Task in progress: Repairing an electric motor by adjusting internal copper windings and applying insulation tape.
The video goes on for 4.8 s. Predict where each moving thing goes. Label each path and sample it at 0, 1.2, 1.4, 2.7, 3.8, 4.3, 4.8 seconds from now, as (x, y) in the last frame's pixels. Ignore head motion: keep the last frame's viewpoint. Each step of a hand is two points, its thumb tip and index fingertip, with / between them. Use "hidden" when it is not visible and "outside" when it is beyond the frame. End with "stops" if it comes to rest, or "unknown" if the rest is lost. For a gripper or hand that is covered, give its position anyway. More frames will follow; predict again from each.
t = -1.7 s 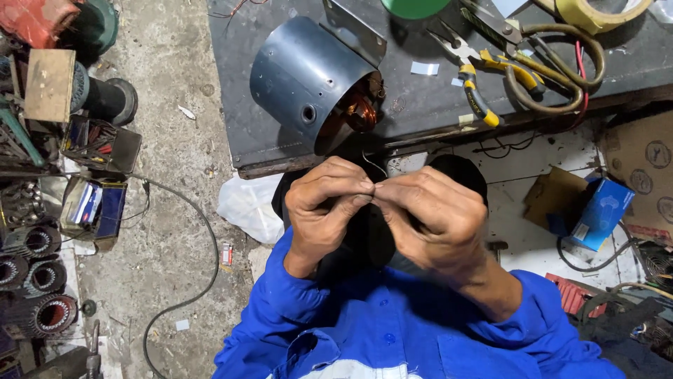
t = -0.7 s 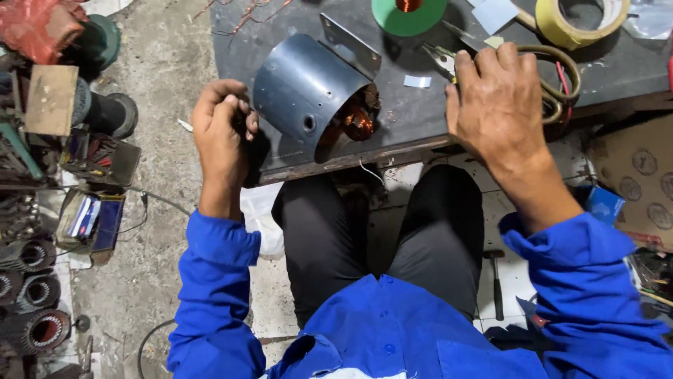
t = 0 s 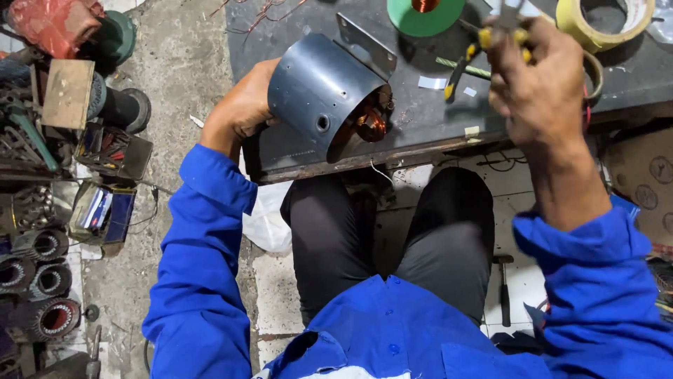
yellow-handled long-nose pliers: (503, 32) (381, 163) (384, 163) (376, 162) (377, 165) (475, 117) (434, 83)
left hand: (300, 104)/(309, 89) (314, 101)/(323, 90) (312, 103)/(321, 91) (316, 104)/(322, 95) (315, 103)/(319, 94) stops
right hand: (487, 25)/(486, 30) (383, 177)/(397, 176) (387, 176)/(397, 170) (385, 167)/(386, 173) (397, 177)/(396, 182) (464, 120)/(489, 131) (358, 150)/(363, 156)

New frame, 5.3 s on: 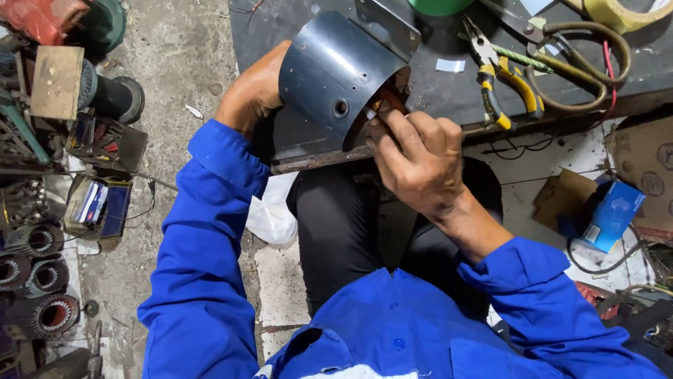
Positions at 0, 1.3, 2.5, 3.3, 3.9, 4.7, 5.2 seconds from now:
small white insulation strip: (450, 65) (450, 65) (445, 64) (342, 168) (353, 180) (366, 141) hidden
left hand: (324, 84)/(325, 78) (324, 85)/(323, 80) (305, 86)/(302, 83) (291, 187)/(287, 144) (348, 181)/(342, 169) (288, 161)/(288, 144) (224, 88)/(260, 33)
right hand: (375, 135)/(378, 129) (368, 112)/(379, 109) (438, 70)/(459, 55) (356, 170)/(354, 159) (363, 182)/(359, 173) (374, 146)/(378, 139) (363, 106)/(377, 119)

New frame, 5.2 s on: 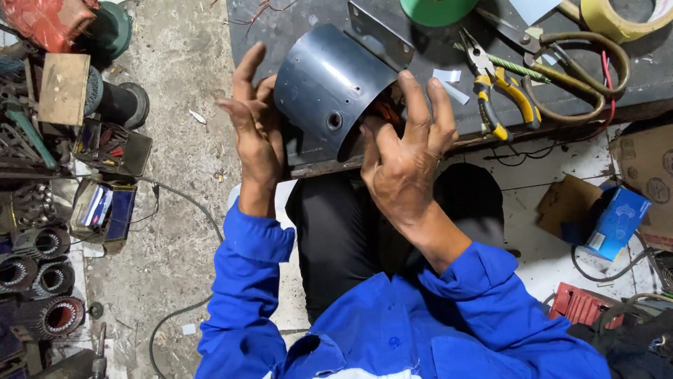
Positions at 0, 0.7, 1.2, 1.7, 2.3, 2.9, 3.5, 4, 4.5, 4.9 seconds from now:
left hand: (222, 105)/(259, 48) (265, 96)/(308, 67) (273, 94)/(305, 61) (273, 95)/(307, 63) (275, 88)/(305, 57) (276, 86)/(305, 54) (296, 82)/(303, 48) (311, 95)/(312, 95) (313, 92)/(314, 93) (310, 89)/(311, 89)
right hand: (362, 120)/(376, 132) (366, 121)/(377, 132) (366, 119)/(370, 127) (363, 115)/(372, 127) (366, 109)/(374, 117) (358, 123)/(365, 119) (390, 133)/(397, 152) (404, 131)/(405, 155) (386, 141)/(386, 143) (380, 141)/(379, 142)

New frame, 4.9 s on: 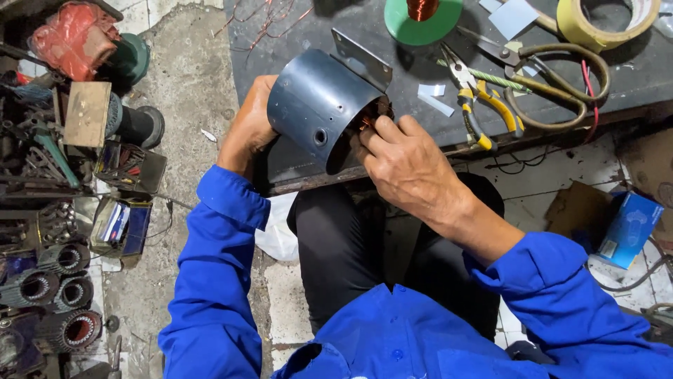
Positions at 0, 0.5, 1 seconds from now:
left hand: (304, 106)/(305, 106) (309, 105)/(309, 103) (308, 113)/(310, 91)
right hand: (365, 152)/(366, 153) (358, 151)/(359, 151) (369, 159)/(352, 147)

